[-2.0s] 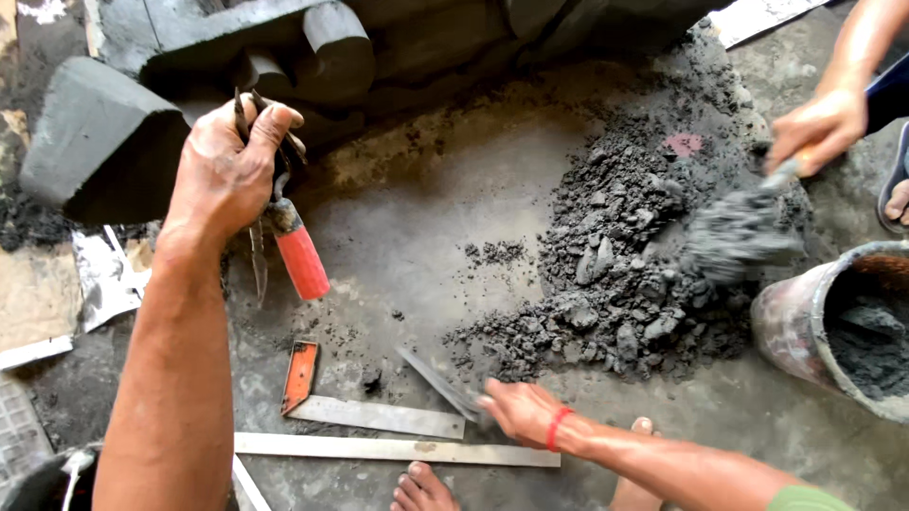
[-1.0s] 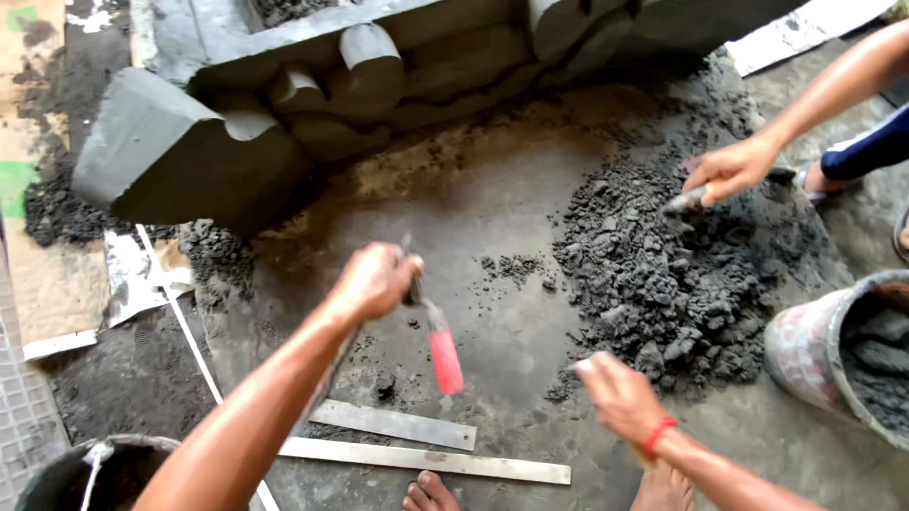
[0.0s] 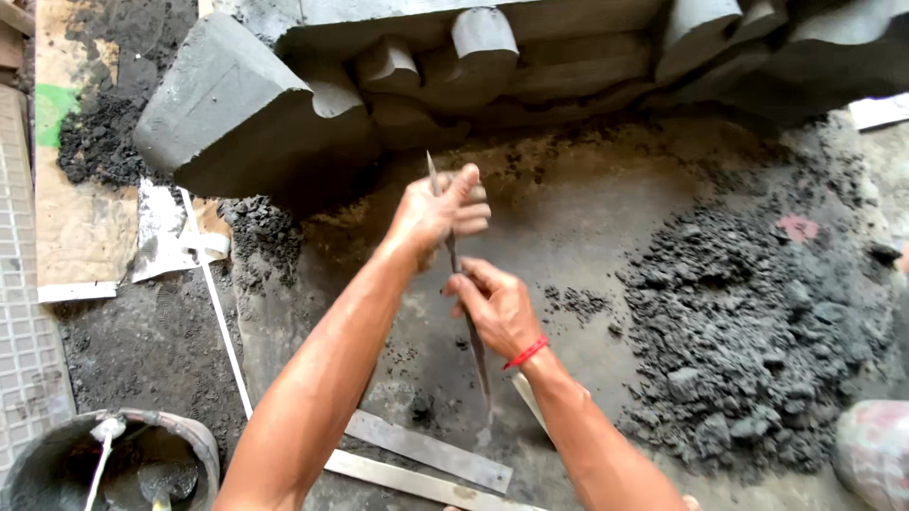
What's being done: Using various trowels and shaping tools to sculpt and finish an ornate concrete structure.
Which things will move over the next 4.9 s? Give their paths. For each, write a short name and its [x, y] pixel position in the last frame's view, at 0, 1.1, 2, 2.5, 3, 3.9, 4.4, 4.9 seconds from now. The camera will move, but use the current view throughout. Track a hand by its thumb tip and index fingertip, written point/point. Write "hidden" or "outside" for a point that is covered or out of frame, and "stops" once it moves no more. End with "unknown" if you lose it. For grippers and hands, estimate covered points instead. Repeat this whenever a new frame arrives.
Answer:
long double-ended steel sculpting blade: [457, 277] [422, 216] [414, 210] [415, 214] [415, 211] [409, 217] [467, 198] [454, 61]
left hand: [471, 173]/[478, 188] [409, 160]/[412, 161] [399, 157]/[404, 163] [390, 156]/[400, 160] [393, 163]/[406, 159] [390, 162]/[396, 158] [389, 196]/[397, 210] [395, 220]/[397, 232]
right hand: [457, 280]/[454, 265] [410, 189]/[409, 172] [402, 187]/[402, 170] [396, 187]/[396, 173] [410, 194]/[401, 180] [397, 184]/[388, 172] [453, 191]/[440, 181] [447, 59]/[466, 65]

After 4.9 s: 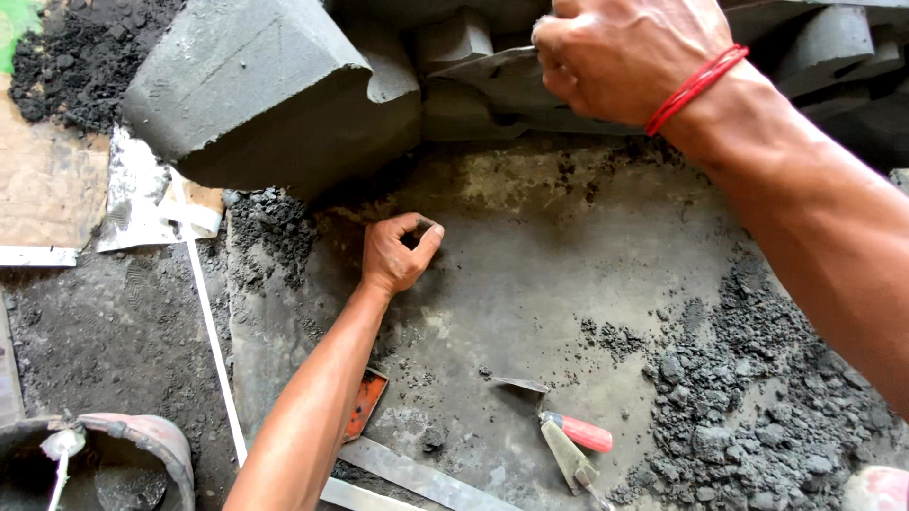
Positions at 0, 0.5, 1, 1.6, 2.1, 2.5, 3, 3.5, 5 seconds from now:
long double-ended steel sculpting blade: [568, 50] [539, 47] [527, 50] [554, 56] [533, 57] [529, 50] [550, 54] [602, 71] [522, 213]
left hand: [440, 226]/[438, 239] [439, 228]/[438, 238] [441, 227]/[438, 239] [439, 227]/[436, 239] [438, 228]/[437, 239] [438, 228]/[437, 237] [440, 228]/[437, 238] [440, 229]/[436, 239] [508, 174]/[509, 160]
right hand: [560, 47]/[583, 58] [536, 48]/[552, 56] [517, 59]/[528, 69] [548, 61]/[568, 74] [533, 54]/[549, 70] [530, 53]/[547, 65] [551, 60]/[566, 76] [591, 81]/[616, 90] [511, 191]/[509, 186]

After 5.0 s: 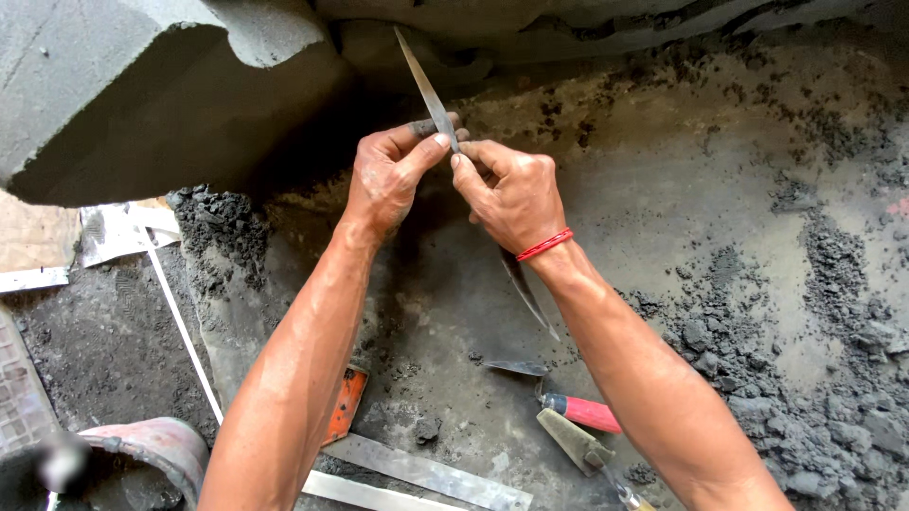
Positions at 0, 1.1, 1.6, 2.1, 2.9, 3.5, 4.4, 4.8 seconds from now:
long double-ended steel sculpting blade: [476, 185] [498, 245] [513, 197] [507, 195] [507, 223] [675, 179] [575, 125] [600, 154]
left hand: [450, 138]/[453, 119] [478, 121]/[463, 156] [497, 111]/[486, 133] [495, 108]/[488, 124] [489, 106]/[482, 124] [526, 211]/[512, 219] [415, 154]/[420, 160] [417, 153]/[422, 161]
right hand: [454, 160]/[455, 153] [491, 213]/[485, 207] [501, 179]/[503, 164] [497, 169]/[496, 158] [503, 199]/[492, 213] [633, 165]/[629, 160] [527, 92]/[533, 76] [542, 117]/[542, 109]

